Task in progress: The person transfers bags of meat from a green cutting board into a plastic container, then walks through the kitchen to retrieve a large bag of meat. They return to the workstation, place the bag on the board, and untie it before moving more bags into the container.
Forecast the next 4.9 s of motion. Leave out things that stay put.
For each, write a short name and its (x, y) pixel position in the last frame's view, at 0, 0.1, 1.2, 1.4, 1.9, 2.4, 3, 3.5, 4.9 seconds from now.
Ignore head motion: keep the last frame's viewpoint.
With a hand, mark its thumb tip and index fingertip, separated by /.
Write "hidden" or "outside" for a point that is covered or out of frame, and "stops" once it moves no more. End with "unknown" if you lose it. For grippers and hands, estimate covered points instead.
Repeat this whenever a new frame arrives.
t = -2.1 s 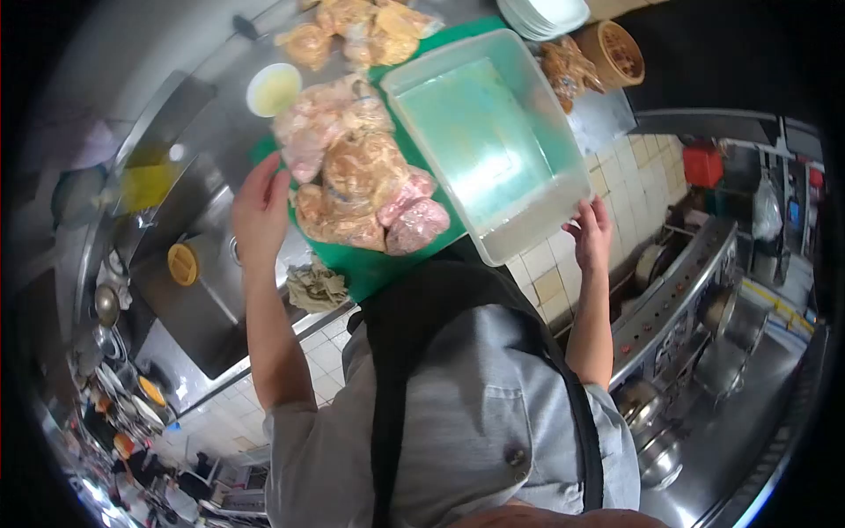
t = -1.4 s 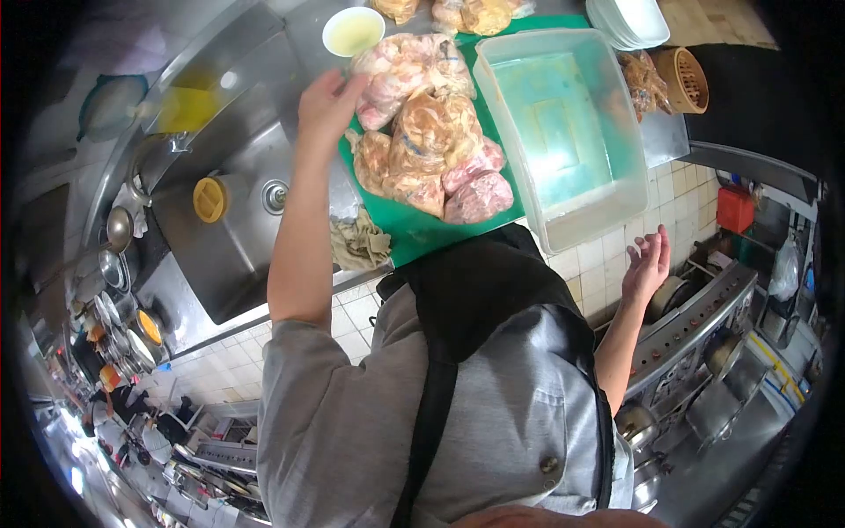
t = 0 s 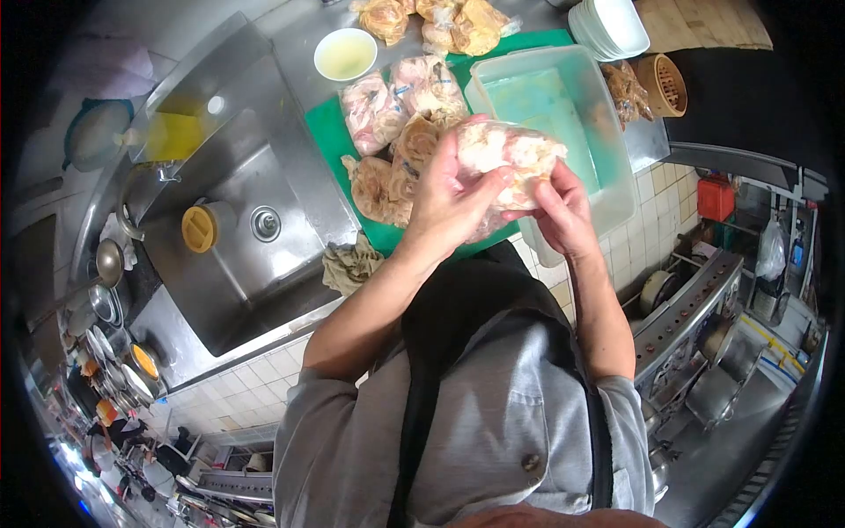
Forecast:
bag of pale meat: (512, 158) (527, 152) (485, 99) (488, 98) (484, 100) (487, 97) hidden hidden (483, 102)
bag of pale meat: (371, 114) (371, 114) (371, 114) (371, 114) (375, 107) (354, 114) (532, 92) (546, 102) (508, 90)
left hand: (507, 169)/(481, 112) (527, 175)/(499, 107) (511, 158)/(489, 116) (350, 100)/(322, 93) (378, 101)/(365, 95) (345, 106)/(340, 96) (536, 72)/(542, 64) (579, 80)/(533, 81) (423, 82)/(385, 72)
right hand: (540, 180)/(519, 150) (544, 170)/(536, 138) (491, 97)/(493, 85) (500, 104)/(508, 89) (501, 109)/(504, 90) (505, 114)/(508, 95) (582, 90)/(538, 86) (558, 104)/(543, 92) (522, 105)/(528, 85)

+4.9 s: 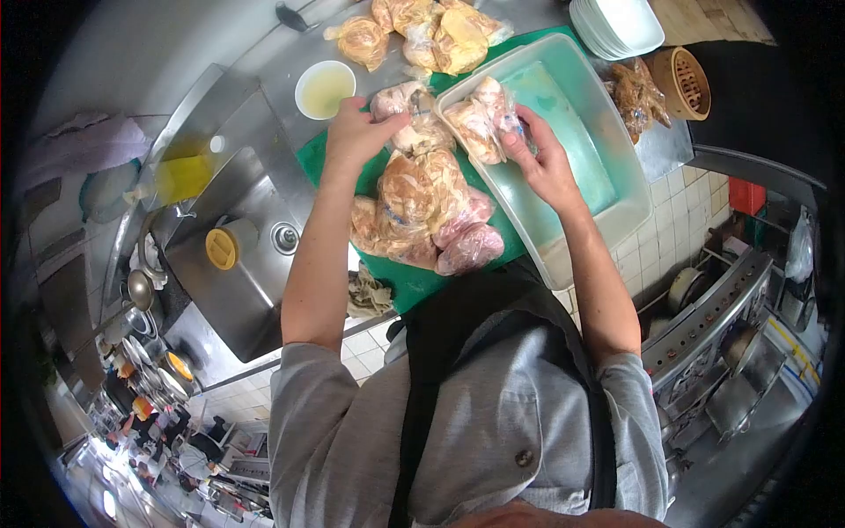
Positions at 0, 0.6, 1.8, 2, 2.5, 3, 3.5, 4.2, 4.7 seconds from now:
bag of pale meat: (409, 116) (412, 113) (561, 164) (562, 164) (577, 201) (567, 165) (522, 105) (527, 118) (527, 118)
bag of pink meat: (470, 249) (470, 249) (470, 249) (470, 249) (470, 249) (470, 249) (470, 249) (470, 249) (487, 251)
left hand: (402, 115)/(366, 105) (419, 112)/(395, 95) (541, 196)/(526, 138) (549, 178)/(541, 136) (581, 208)/(581, 152) (526, 179)/(510, 134) (459, 127)/(458, 111) (363, 209)/(358, 188) (468, 253)/(476, 223)
right hand: (507, 134)/(517, 105) (504, 136)/(517, 106) (593, 171)/(590, 131) (589, 182)/(593, 131) (598, 219)/(606, 156) (584, 176)/(591, 145) (523, 105)/(534, 84) (562, 135)/(573, 107) (575, 188)/(577, 163)

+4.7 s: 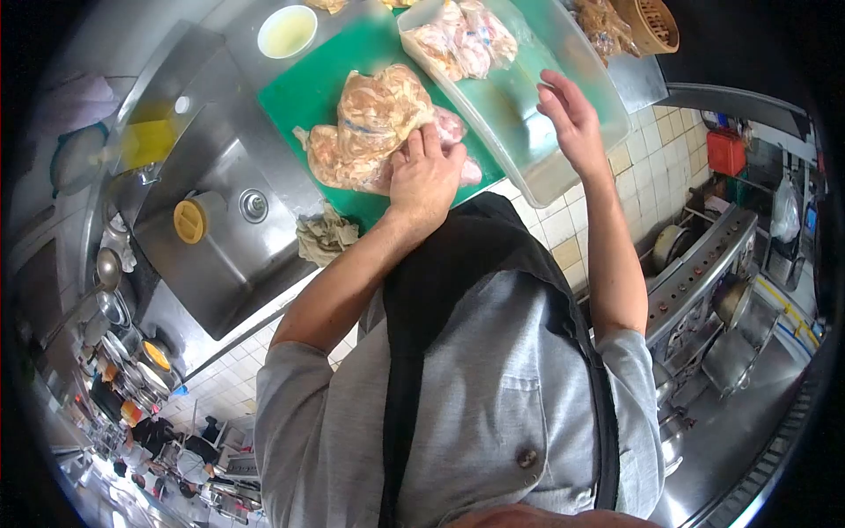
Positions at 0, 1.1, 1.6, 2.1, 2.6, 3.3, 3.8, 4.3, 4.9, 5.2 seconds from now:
bag of pink meat: (459, 172) (581, 39) (505, 1) (505, 16) (505, 16) (505, 16) (505, 16) (498, 4) (536, 1) (524, 94)
bag of pink meat: (446, 127) (446, 127) (446, 127) (446, 127) (462, 145) outside (333, 20) (321, 85) stops
left hand: (438, 172)/(444, 137) (511, 7)/outside (513, 36)/(507, 20) (436, 140)/(445, 114) (448, 143)/(456, 125) outside outside (304, 114)/(303, 94) (286, 172)/(283, 156) (334, 171)/(326, 146)
right hand: (545, 92)/(545, 73) (595, 32)/(595, 18) (518, 19)/outside (566, 55)/(563, 39) (609, 127)/(602, 109) (598, 138)/(594, 125) (581, 110)/(577, 92) (506, 6)/outside (544, 6)/outside (545, 91)/(534, 60)

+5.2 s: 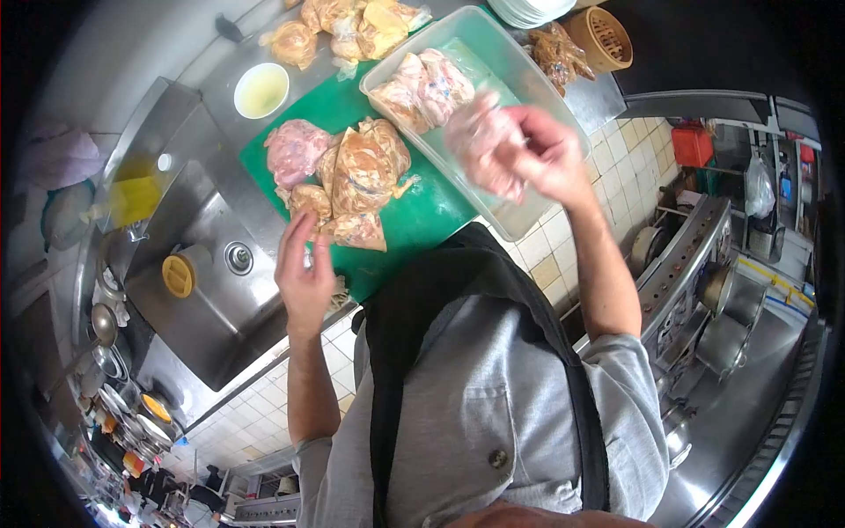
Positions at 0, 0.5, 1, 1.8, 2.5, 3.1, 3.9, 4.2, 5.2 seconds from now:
bag of pale meat: (450, 82) (450, 82) (449, 83) (445, 84) (448, 81) (472, 81) (429, 95) (413, 94) (413, 94)
bag of pink meat: (486, 145) (417, 230) (408, 223) stops
bag of brown marinated meat: (368, 164) (368, 164) (368, 164) (368, 164) (368, 164) hidden hidden hidden (502, 70)
left hand: (320, 234)/(311, 211) (410, 237)/(419, 214) (444, 145)/(419, 113) (297, 202)/(284, 184) (369, 150)/(339, 117) (445, 110)/(440, 84) (423, 86)/(426, 58) (375, 77)/(377, 51) (293, 71)/(288, 58)
right hand: (504, 145)/(493, 115) (468, 139)/(461, 115) (456, 61)/(458, 56) (447, 79)/(451, 70) (450, 84)/(451, 69) (486, 78)/(483, 67) (477, 73)/(470, 60) (443, 83)/(438, 76) (511, 70)/(504, 56)

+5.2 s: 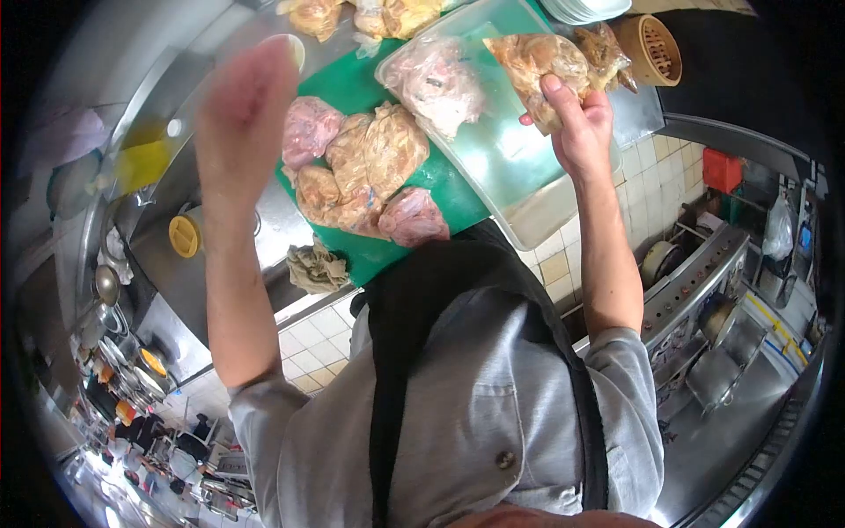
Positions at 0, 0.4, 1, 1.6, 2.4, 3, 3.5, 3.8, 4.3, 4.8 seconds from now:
bag of brown marinated meat: (539, 73) (473, 58) (478, 61) stops
bag of brown marinated meat: (389, 143) (400, 141) (529, 21) (506, 45) (507, 40) (514, 58) (512, 57) stops
bag of brown marinated meat: (354, 161) (354, 161) (354, 161) (354, 161) (346, 108) (584, 119) (533, 29) (512, 44) (505, 49) (505, 49)
left hand: (293, 61)/(292, 42) (394, 157)/(381, 131) (541, 19)/outside (283, 200)/(273, 190) (336, 117)/(323, 92) (524, 43)/(531, 38) (497, 60)/(497, 41) (513, 63)/(521, 41) outside (384, 245)/(395, 226)
right hand: (549, 77)/(542, 58) (477, 72)/(482, 45) (540, 73)/(542, 28) (521, 66)/(524, 50) (556, 110)/(547, 92) (601, 120)/(602, 100) (557, 42)/(569, 20) (566, 80)/(571, 58) (590, 137)/(585, 120) (507, 200)/(495, 183)

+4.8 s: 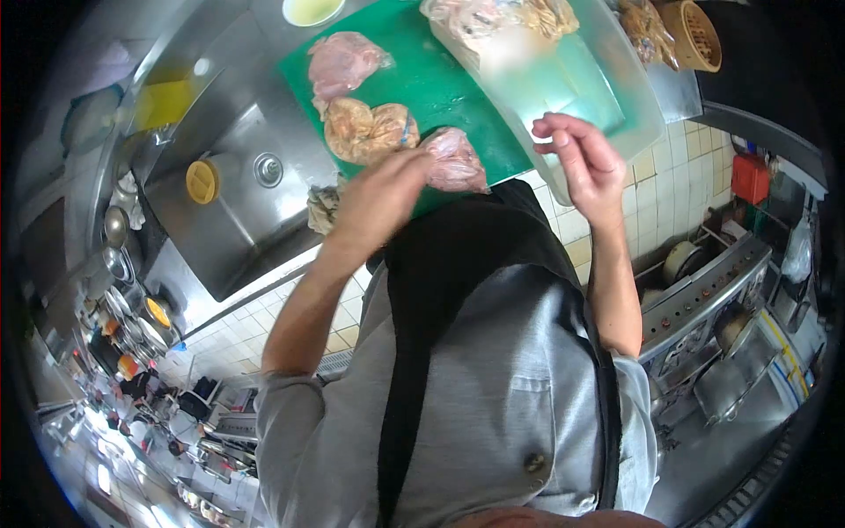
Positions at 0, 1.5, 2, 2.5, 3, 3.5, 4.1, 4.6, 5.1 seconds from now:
bag of brown marinated meat: (349, 129) (529, 102) outside outside hidden hidden hidden hidden hidden
bag of brown marinated meat: (392, 132) (545, 138) (610, 110) outside outside outside outside outside hidden
bag of yellow chicken: outside outside outside outside outside outside outside outside (518, 24)
left hand: (417, 178)/(431, 157) (537, 118)/(534, 86) outside outside (507, 23)/outside (565, 14)/outside outside outside (525, 23)/outside
right hand: (557, 133)/(545, 115) (588, 131)/(559, 86) (640, 78)/(636, 68) outside outside (570, 57)/(569, 51) (586, 62)/(581, 49) (606, 73)/(600, 53) (538, 47)/(514, 14)

